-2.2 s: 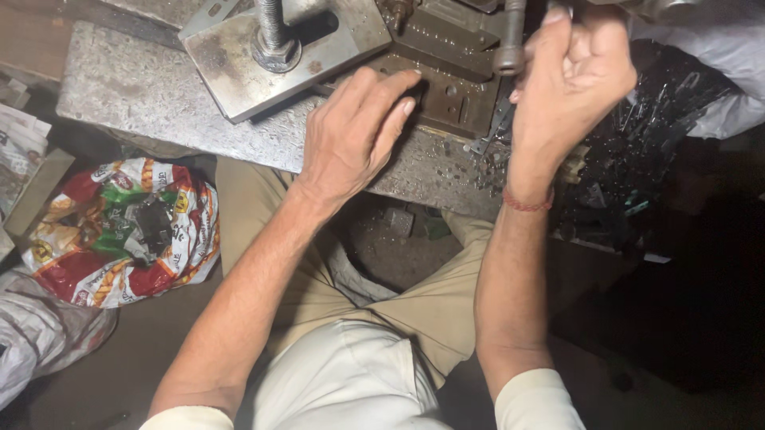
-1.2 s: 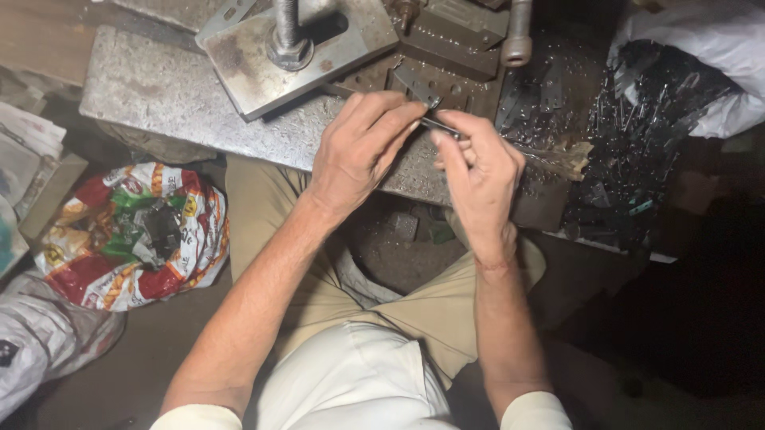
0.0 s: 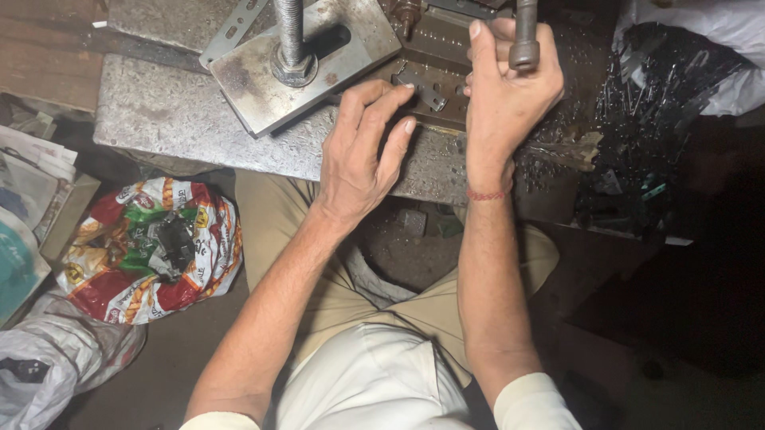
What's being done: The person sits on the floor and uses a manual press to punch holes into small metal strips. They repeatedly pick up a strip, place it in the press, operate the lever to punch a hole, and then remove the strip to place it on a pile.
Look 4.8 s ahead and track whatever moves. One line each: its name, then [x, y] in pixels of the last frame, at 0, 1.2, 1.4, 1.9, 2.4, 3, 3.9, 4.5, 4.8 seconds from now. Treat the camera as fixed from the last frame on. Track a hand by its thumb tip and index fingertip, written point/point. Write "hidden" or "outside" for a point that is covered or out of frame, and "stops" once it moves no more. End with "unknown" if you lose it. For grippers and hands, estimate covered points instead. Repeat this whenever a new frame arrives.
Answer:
small perforated metal strip: [422, 91] [284, 225] [170, 265] [144, 252] hidden hidden hidden hidden hidden
small perforated metal strip: [460, 8] hidden hidden hidden hidden hidden hidden [419, 30] [422, 48]
small perforated metal strip: hidden [473, 164] [460, 165] [499, 144] [542, 121] [466, 185] [537, 35] [480, 46] [441, 45]
left hand: [410, 125]/[403, 90] [279, 243]/[276, 229] [170, 275]/[161, 261] [130, 253]/[125, 241] [156, 267]/[127, 253] [455, 181]/[461, 152] [396, 129]/[388, 98] [383, 131]/[374, 101] [383, 128]/[373, 98]
right hand: [478, 25]/[491, 28] [493, 158]/[500, 163] [467, 158]/[480, 158] [498, 142]/[515, 136] [545, 133]/[554, 130] [471, 209]/[476, 188] [504, 73]/[511, 32] [491, 88]/[500, 65] [466, 78]/[465, 59]

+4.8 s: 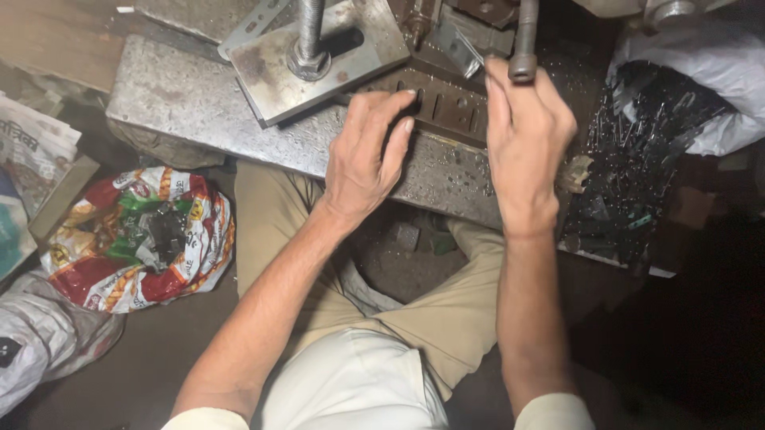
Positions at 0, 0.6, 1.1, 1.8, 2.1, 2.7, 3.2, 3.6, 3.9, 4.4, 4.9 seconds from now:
small perforated metal strip: [457, 50] hidden hidden hidden hidden [431, 222] [151, 246] hidden hidden hidden hidden
small perforated metal strip: [473, 50] [468, 114] [476, 29] hidden hidden hidden hidden hidden hidden hidden hidden
small perforated metal strip: hidden hidden hidden hidden hidden [507, 142] [470, 191] [436, 237] [379, 261] [541, 89] hidden
left hand: [411, 123]/[406, 92] [431, 138]/[427, 101] [422, 132]/[415, 93] [421, 125]/[416, 90] [428, 157]/[433, 137] [412, 232]/[432, 205] [159, 262]/[146, 246] [197, 250]/[173, 224] [365, 263]/[368, 241] [394, 144]/[388, 114] [388, 135]/[380, 106]
right hand: [493, 83]/[495, 65] [490, 130]/[506, 116] [501, 41]/[509, 46] [482, 27]/[494, 30] [534, 157]/[539, 165] [502, 166]/[514, 168] [540, 185]/[541, 180] [431, 262]/[439, 244] [385, 283]/[386, 264] [529, 120]/[545, 90] [521, 94]/[535, 58]

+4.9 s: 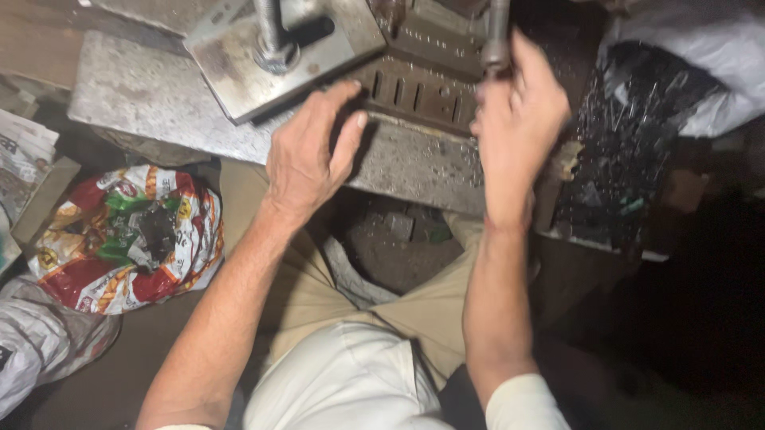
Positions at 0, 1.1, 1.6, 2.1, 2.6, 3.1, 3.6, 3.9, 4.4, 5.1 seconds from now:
small perforated metal strip: hidden [422, 48] [422, 48] [422, 48] [422, 48] [245, 193] [144, 276] [101, 271] hidden hidden
small perforated metal strip: hidden [451, 140] [453, 19] [451, 10] hidden hidden hidden hidden hidden hidden
small perforated metal strip: hidden hidden hidden hidden hidden hidden hidden [537, 78] [409, 226] [532, 60]
left hand: [364, 117]/[353, 86] [424, 142]/[430, 114] [407, 127]/[402, 84] [400, 122]/[390, 77] [402, 119]/[422, 74] [419, 138]/[432, 120] [138, 283]/[133, 275] [116, 265]/[105, 256] [385, 246]/[384, 210] [404, 130]/[397, 99]
right hand: [504, 69]/[517, 28] [455, 146]/[458, 128] [488, 42]/[506, 50] [472, 27]/[492, 23] [488, 73]/[505, 80] [547, 150]/[554, 145] [493, 99]/[499, 91] [532, 108]/[541, 101] [425, 243]/[432, 235] [530, 75]/[543, 51]

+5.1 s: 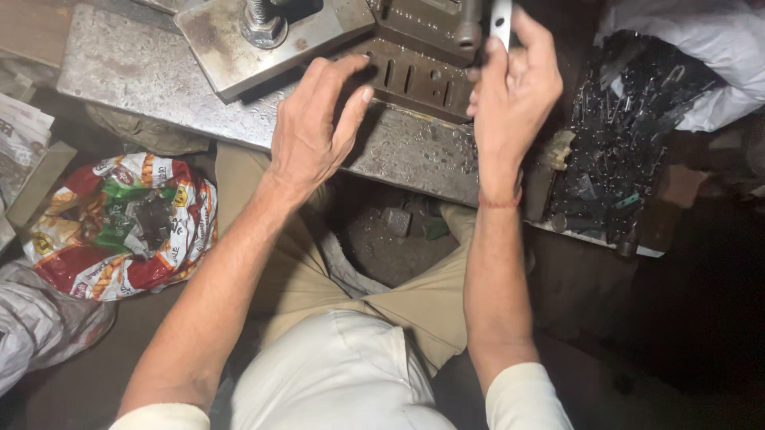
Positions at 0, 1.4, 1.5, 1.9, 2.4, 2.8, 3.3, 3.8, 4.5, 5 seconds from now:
small perforated metal strip: hidden [400, 68] [400, 68] [400, 68] [400, 68] [400, 68] [400, 68] [404, 79] [305, 194] [106, 262]
small perforated metal strip: [501, 24] [435, 65] [408, 98] [421, 76] outside outside outside hidden hidden hidden
left hand: [370, 94]/[361, 61] [358, 97]/[348, 59] [369, 108]/[363, 76] [372, 105]/[362, 69] [362, 99]/[354, 66] [360, 97]/[351, 63] [359, 94]/[349, 60] [380, 120]/[391, 78] [296, 209]/[293, 201] [118, 268]/[107, 263]
right hand: [499, 39]/[511, 15] [449, 82]/[452, 73] [425, 110]/[427, 98] [450, 93]/[467, 79] [461, 5]/[467, 9] outside/[465, 3] outside/[452, 6] [464, 144]/[472, 155] [490, 109]/[500, 114] [512, 118]/[510, 114]

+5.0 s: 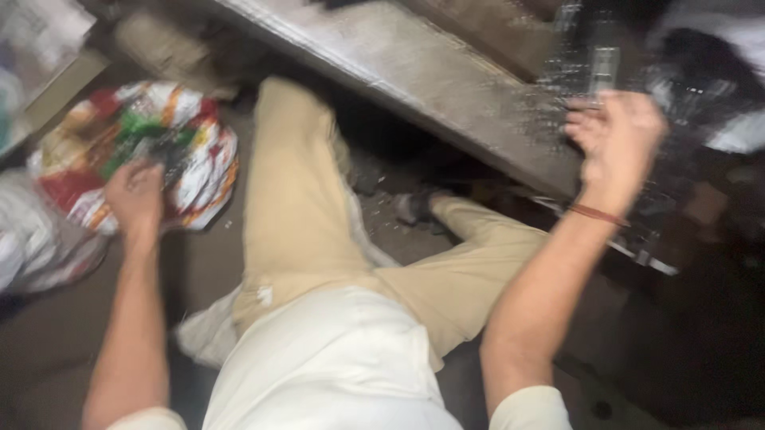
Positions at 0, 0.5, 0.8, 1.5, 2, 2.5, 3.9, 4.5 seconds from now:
small perforated metal strip: hidden hidden hidden hidden outside outside outside [530, 61]
small perforated metal strip: [604, 74] [473, 155] [441, 163] [631, 2] [618, 4] [516, 47] hidden hidden
left hand: [156, 166]/[145, 157] [258, 159]/[258, 134] [430, 163]/[436, 141] [480, 39]/[479, 8] [475, 28]/[473, 1] [495, 40]/[499, 19] [487, 27]/outside [479, 81]/[501, 61]
right hand: [606, 95]/[604, 92] [475, 182]/[482, 181] [446, 191]/[470, 173] [607, 37]/[636, 4] [603, 16]/outside [529, 62]/[540, 46] outside [616, 109]/[625, 106]

